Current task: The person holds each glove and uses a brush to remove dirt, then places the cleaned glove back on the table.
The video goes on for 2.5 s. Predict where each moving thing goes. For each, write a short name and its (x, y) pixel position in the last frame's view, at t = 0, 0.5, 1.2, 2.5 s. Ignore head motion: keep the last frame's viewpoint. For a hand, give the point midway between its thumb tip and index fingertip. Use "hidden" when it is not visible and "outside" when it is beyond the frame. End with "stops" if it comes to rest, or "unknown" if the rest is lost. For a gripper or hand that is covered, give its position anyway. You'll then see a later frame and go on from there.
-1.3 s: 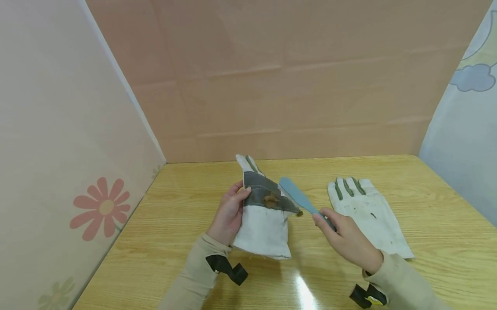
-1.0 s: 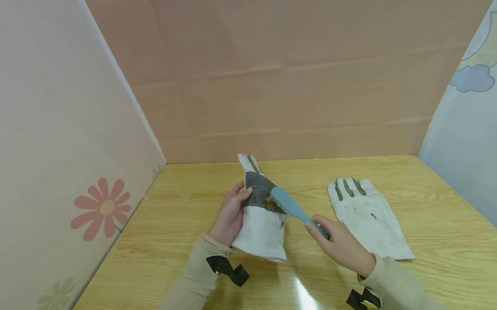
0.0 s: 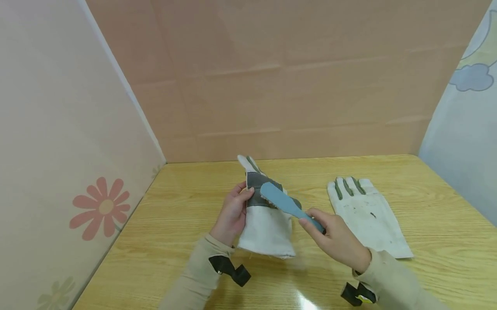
blue cleaning brush: (291, 208) (301, 213) (297, 210) (291, 214)

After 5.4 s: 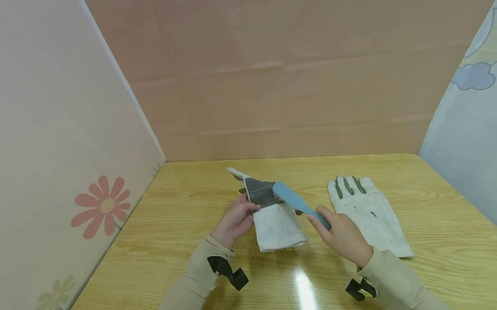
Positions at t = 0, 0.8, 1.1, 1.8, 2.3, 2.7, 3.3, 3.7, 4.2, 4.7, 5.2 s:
blue cleaning brush: (301, 205) (296, 208) (302, 210) (308, 201) (299, 210) (306, 210) (306, 207) (309, 212) (295, 211) stops
right hand: (319, 226) (314, 229) (321, 232) (327, 223) (319, 231) (326, 228) (324, 229) (331, 233) (318, 230) stops

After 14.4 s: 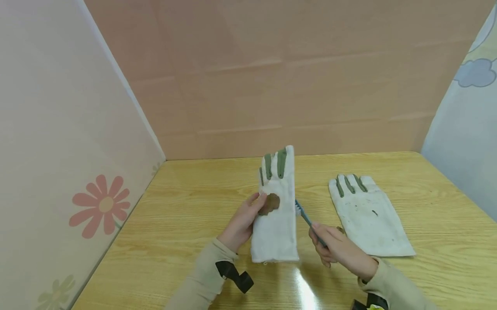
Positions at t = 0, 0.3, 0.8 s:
white and gray work glove: (277, 207) (287, 212) (283, 216)
blue cleaning brush: (308, 222) (326, 233) (315, 196)
right hand: (320, 238) (330, 231) (330, 218)

